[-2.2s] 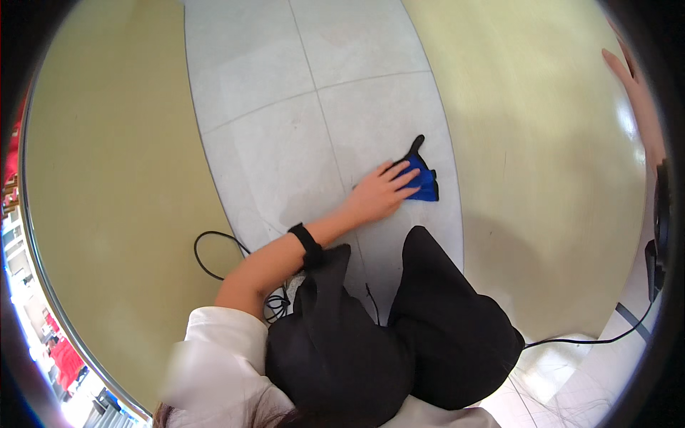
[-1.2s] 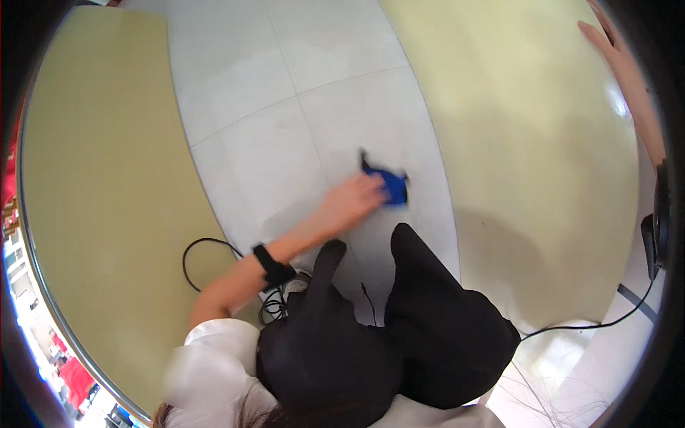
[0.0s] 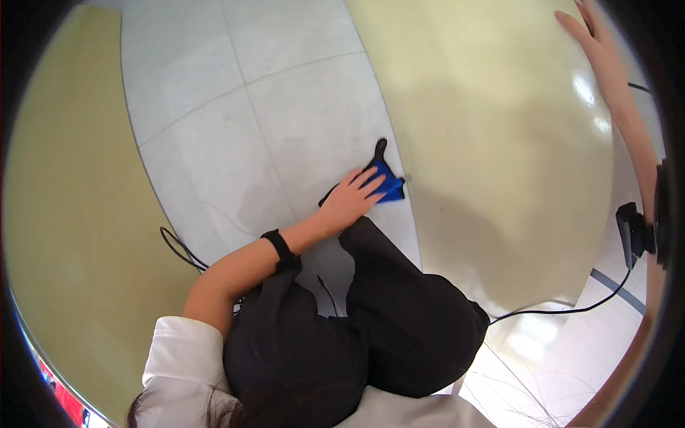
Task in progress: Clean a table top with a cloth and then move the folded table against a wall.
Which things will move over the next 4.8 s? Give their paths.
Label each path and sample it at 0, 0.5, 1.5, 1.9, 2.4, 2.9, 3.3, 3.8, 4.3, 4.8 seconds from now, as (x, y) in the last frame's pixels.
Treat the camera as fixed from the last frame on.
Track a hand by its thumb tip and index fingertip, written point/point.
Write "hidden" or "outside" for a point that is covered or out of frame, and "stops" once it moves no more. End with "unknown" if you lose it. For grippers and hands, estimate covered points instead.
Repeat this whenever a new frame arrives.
blue cloth with black trim: (378, 183) (332, 106) (304, 132) (303, 139) (297, 135) (295, 123) (295, 129) (286, 123) (309, 132) (379, 209)
left hand: (368, 202)/(385, 188) (324, 108)/(331, 90) (313, 147)/(314, 134) (308, 150)/(309, 136) (302, 144)/(303, 125) (297, 132)/(298, 114) (297, 135)/(299, 117) (285, 131)/(287, 112) (307, 139)/(311, 120) (363, 220)/(378, 216)
right hand: (563, 20)/outside (565, 11)/outside (580, 266)/(614, 233) (579, 273)/(607, 242) (557, 295)/(590, 263) (550, 324)/(572, 298) (546, 332)/(566, 308) (524, 360)/(549, 337) (542, 340)/(571, 312) (616, 322)/(647, 284)

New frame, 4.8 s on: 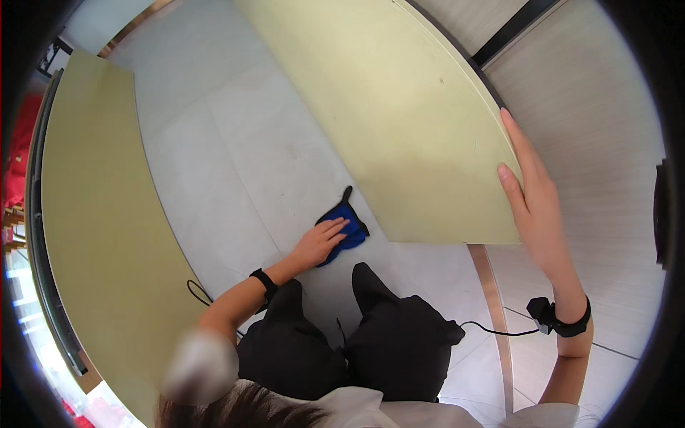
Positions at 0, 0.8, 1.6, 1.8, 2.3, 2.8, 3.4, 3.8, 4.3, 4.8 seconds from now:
blue cloth with black trim: (341, 229) (299, 174) (289, 169) (314, 212) (296, 164) (367, 278) (296, 228) (245, 212) (222, 163) (328, 274)
left hand: (334, 241)/(342, 234) (298, 185)/(299, 174) (294, 178)/(293, 167) (311, 224)/(312, 212) (299, 171)/(297, 158) (355, 290)/(366, 281) (289, 222)/(294, 207) (246, 229)/(241, 201) (225, 174)/(221, 155) (319, 296)/(333, 274)
right hand: (508, 168)/(506, 120) (519, 198)/(522, 153) (514, 199)/(518, 151) (516, 202)/(521, 155) (514, 199)/(518, 152) (508, 197)/(513, 154) (511, 194)/(517, 152) (510, 187)/(513, 143) (513, 189)/(518, 149) (514, 192)/(517, 153)

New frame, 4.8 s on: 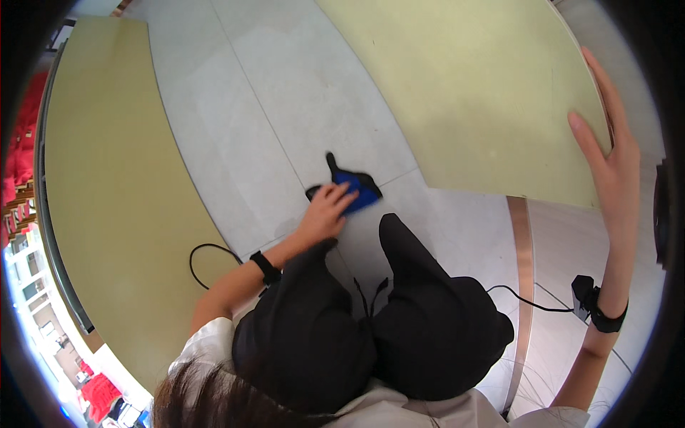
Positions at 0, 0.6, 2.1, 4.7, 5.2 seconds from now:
blue cloth with black trim: (350, 192) (341, 105) (361, 178) (392, 173) hidden
left hand: (339, 216)/(355, 193) (345, 122)/(354, 99) (343, 188)/(366, 172) (384, 196)/(394, 185) (402, 239)/(405, 228)

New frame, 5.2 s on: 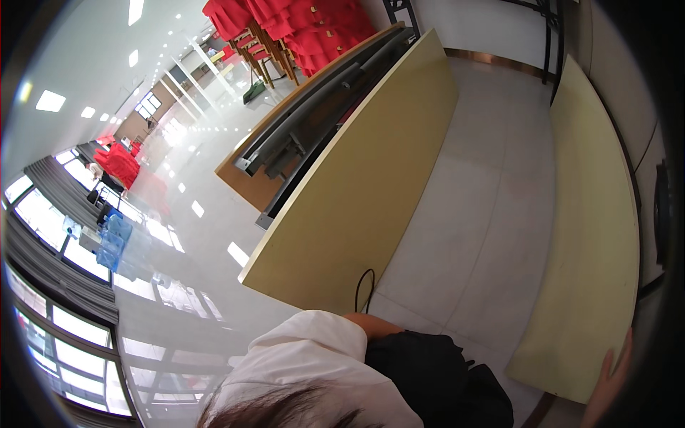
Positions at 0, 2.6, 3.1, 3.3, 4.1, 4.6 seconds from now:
left hand: (440, 389)/(448, 386) (388, 376)/(387, 373) (349, 400)/(352, 397) (333, 406)/(338, 403) (337, 369)/(346, 365) (342, 366)/(352, 362)

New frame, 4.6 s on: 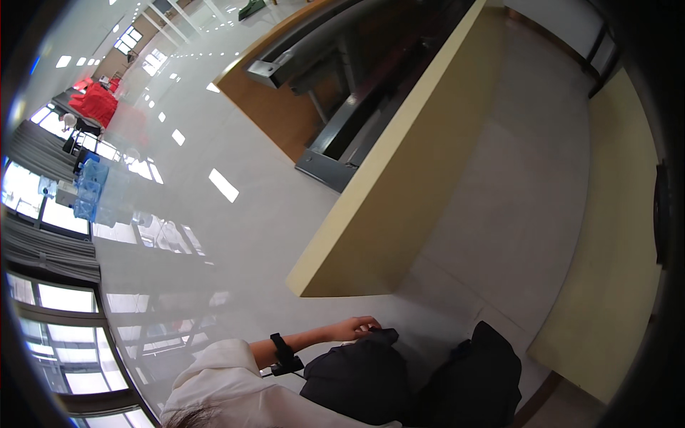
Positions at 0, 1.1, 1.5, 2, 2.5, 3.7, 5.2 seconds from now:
blue cloth with black trim: (465, 355) (465, 355) (465, 355) (465, 355) (465, 355) (473, 321) (254, 267)
left hand: (370, 335)/(379, 329) (107, 379)/(88, 369) outside unknown
right hand: (512, 391)/(518, 384) (517, 334)/(517, 326) (524, 355)/(524, 350) (499, 341)/(504, 327) (494, 349)/(501, 336) (481, 329)/(484, 313) (501, 268)/(496, 251)

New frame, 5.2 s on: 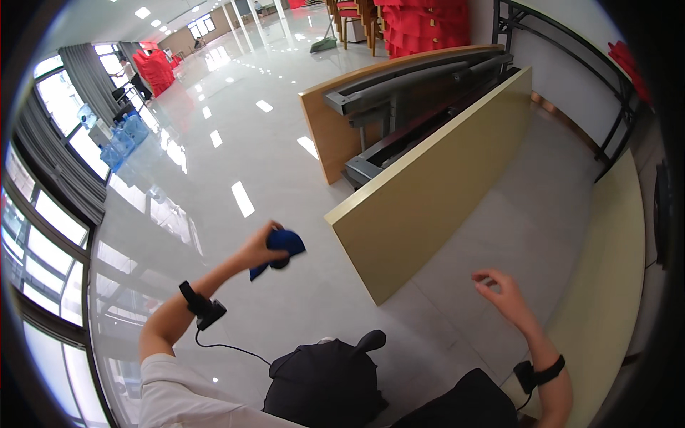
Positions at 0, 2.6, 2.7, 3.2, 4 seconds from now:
blue cloth with black trim: (280, 248) (363, 129) (360, 129) (362, 118) (365, 121)
left hand: (284, 256)/(280, 229) (376, 146)/(381, 142) (370, 148)/(380, 141) (379, 134)/(388, 128) (375, 136)/(388, 128)
right hand: (476, 286)/(474, 276) (408, 168)/(403, 162) stops

